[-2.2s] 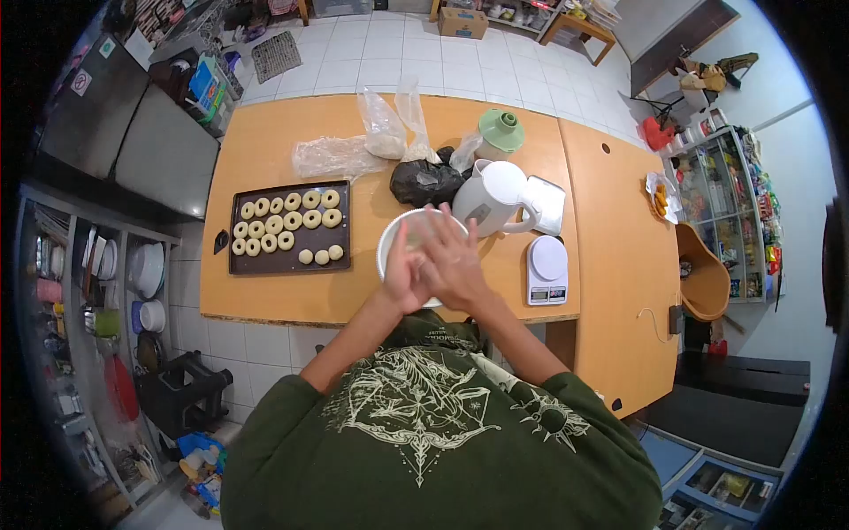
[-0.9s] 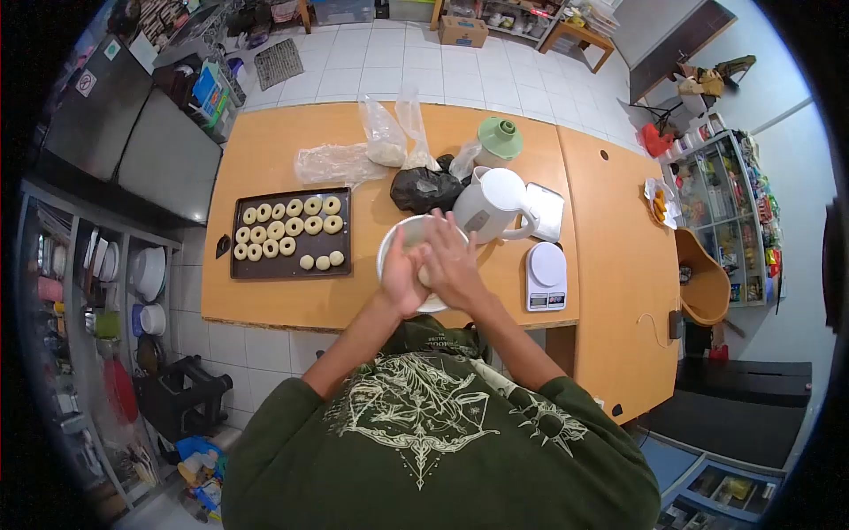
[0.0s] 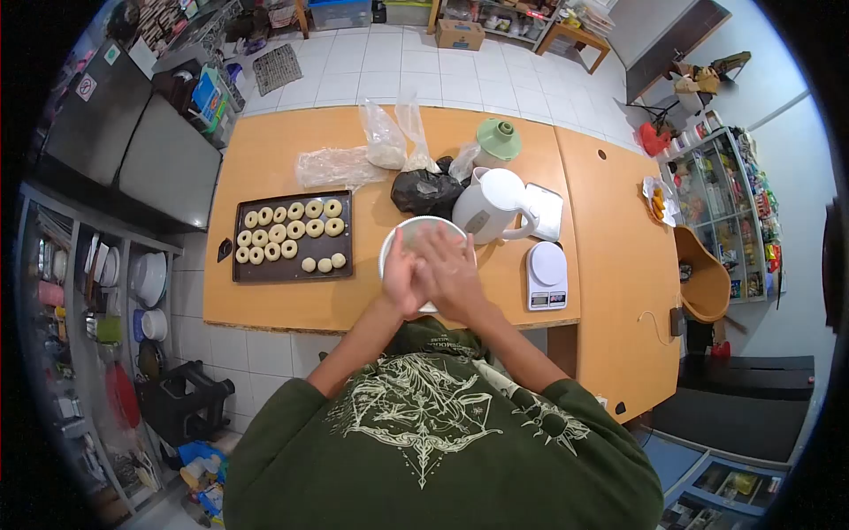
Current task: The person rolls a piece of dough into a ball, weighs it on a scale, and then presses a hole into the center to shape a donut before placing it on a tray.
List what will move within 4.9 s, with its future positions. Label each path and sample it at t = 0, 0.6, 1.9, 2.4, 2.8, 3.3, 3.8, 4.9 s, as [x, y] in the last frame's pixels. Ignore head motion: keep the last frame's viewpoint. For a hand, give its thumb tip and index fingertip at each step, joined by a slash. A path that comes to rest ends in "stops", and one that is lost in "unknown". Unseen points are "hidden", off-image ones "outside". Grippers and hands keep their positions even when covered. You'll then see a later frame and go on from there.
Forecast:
left hand: [401, 234]/[450, 225] [391, 229]/[451, 238] [403, 224]/[459, 222] [406, 226]/[467, 222] [443, 222]/[476, 216] [471, 224]/[513, 226] [545, 236]/[575, 246] [578, 229]/[611, 236]
right hand: [416, 266]/[418, 233] [407, 275]/[412, 243] [405, 264]/[405, 232] [417, 251]/[422, 217] [440, 238]/[434, 210] [487, 249]/[490, 218] [590, 245]/[583, 214] [566, 275]/[604, 222]

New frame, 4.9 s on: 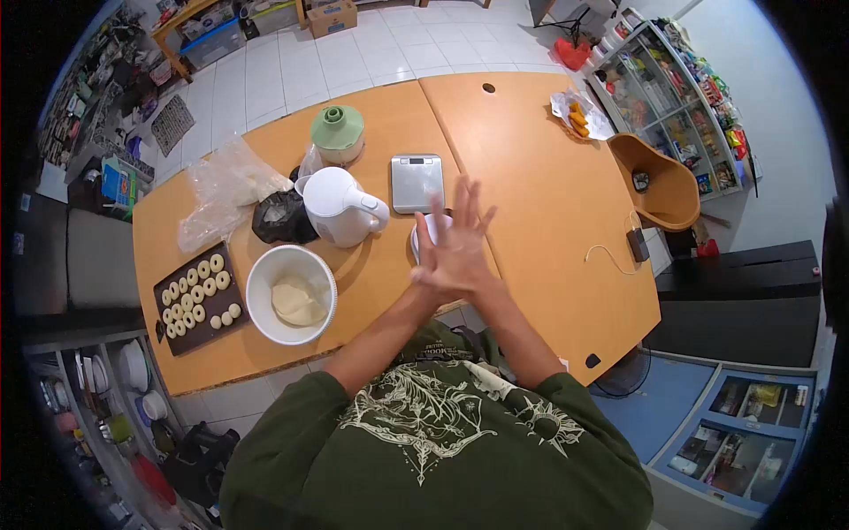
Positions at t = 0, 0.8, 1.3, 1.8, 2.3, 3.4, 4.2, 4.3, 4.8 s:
small piece of dough: hidden [456, 254] [450, 253] [445, 251] [439, 257] [444, 234] [443, 236] stops
left hand: [410, 209]/[471, 197] [429, 197]/[485, 196] [422, 209]/[475, 202] [437, 214]/[467, 214] [421, 216]/[457, 222] [377, 257]/[391, 262] [356, 270]/[374, 273] [353, 277]/[371, 279] [331, 301]/[349, 298]
right hand: [404, 275]/[438, 191] [454, 220]/[476, 166] [423, 245]/[419, 207] [456, 240]/[452, 217] [442, 262]/[439, 243] [459, 238]/[464, 227] [447, 245]/[452, 223] [440, 243]/[443, 225] [435, 236]/[439, 221]

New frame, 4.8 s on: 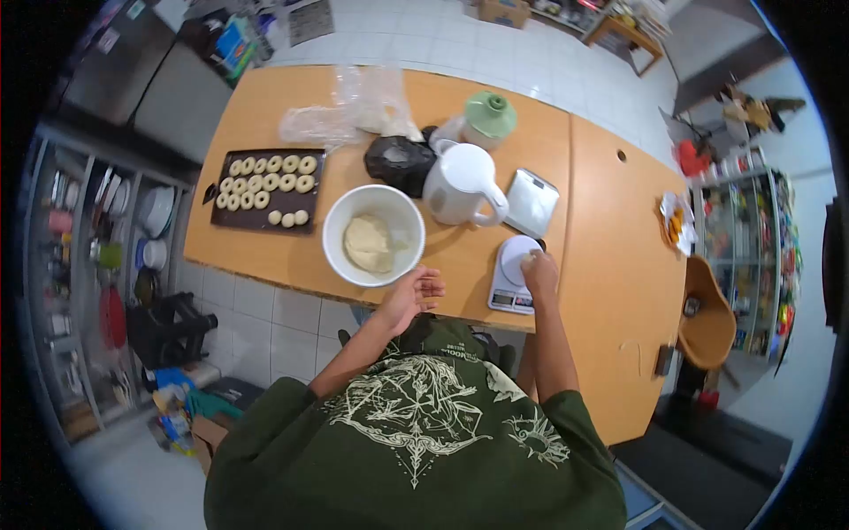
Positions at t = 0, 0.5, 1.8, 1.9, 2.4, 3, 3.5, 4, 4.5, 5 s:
small piece of dough: [525, 260] [453, 238] [215, 235] [215, 230] [212, 219] [218, 224] [216, 222] [226, 226] [236, 227] [233, 230]
left hand: [417, 263]/[433, 270] [339, 253]/[361, 259] [197, 194]/[227, 169] [196, 189]/[227, 164] [191, 179]/[222, 151] [196, 179]/[227, 152] [192, 181]/[228, 150] [202, 181]/[241, 152] [206, 185]/[253, 156] [208, 185]/[253, 157]
right hand: [524, 258]/[533, 247] [450, 241]/[462, 230] [220, 273]/[208, 230] [219, 271]/[209, 225] [216, 260]/[209, 213] unknown

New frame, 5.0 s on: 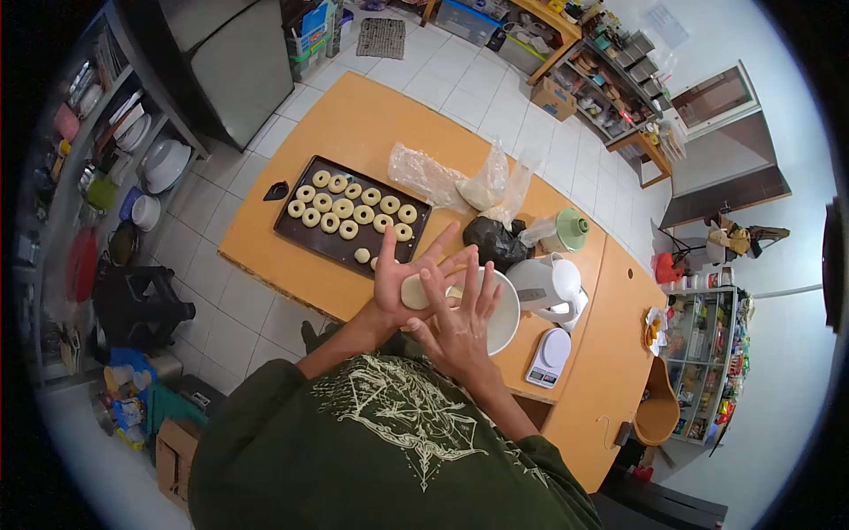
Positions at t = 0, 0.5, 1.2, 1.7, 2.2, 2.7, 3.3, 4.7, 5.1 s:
right hand: [408, 320]/[419, 276] [401, 330]/[408, 288] [418, 324]/[434, 279] [410, 323]/[419, 281] [418, 330]/[430, 293] [416, 331]/[427, 295] [414, 333]/[426, 296] [415, 318]/[422, 293] [418, 317]/[424, 285]

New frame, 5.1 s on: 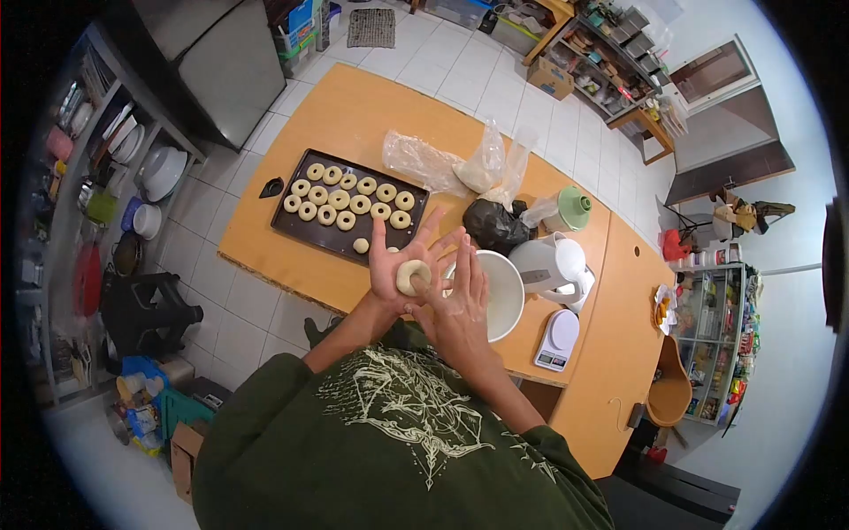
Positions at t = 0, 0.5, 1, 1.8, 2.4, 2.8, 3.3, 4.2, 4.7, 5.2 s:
small piece of dough: [413, 278] [416, 288] [421, 295] [413, 288] [413, 288] [415, 290] [417, 295] [416, 282] [420, 287] [421, 289]
left hand: [373, 213]/[447, 206] [376, 217]/[448, 212] [388, 218]/[458, 222] [395, 214]/[466, 226] [390, 215]/[458, 217] [389, 215]/[456, 216] [392, 220]/[458, 222] [385, 216]/[448, 214] stops
right hand: [415, 305]/[419, 272] [414, 309]/[420, 282] [417, 316]/[422, 289] [413, 303]/[425, 267] [412, 312]/[420, 281] [408, 311]/[419, 285] [411, 313]/[420, 290] [414, 304]/[420, 283] [409, 309]/[422, 290] [414, 307]/[421, 283]

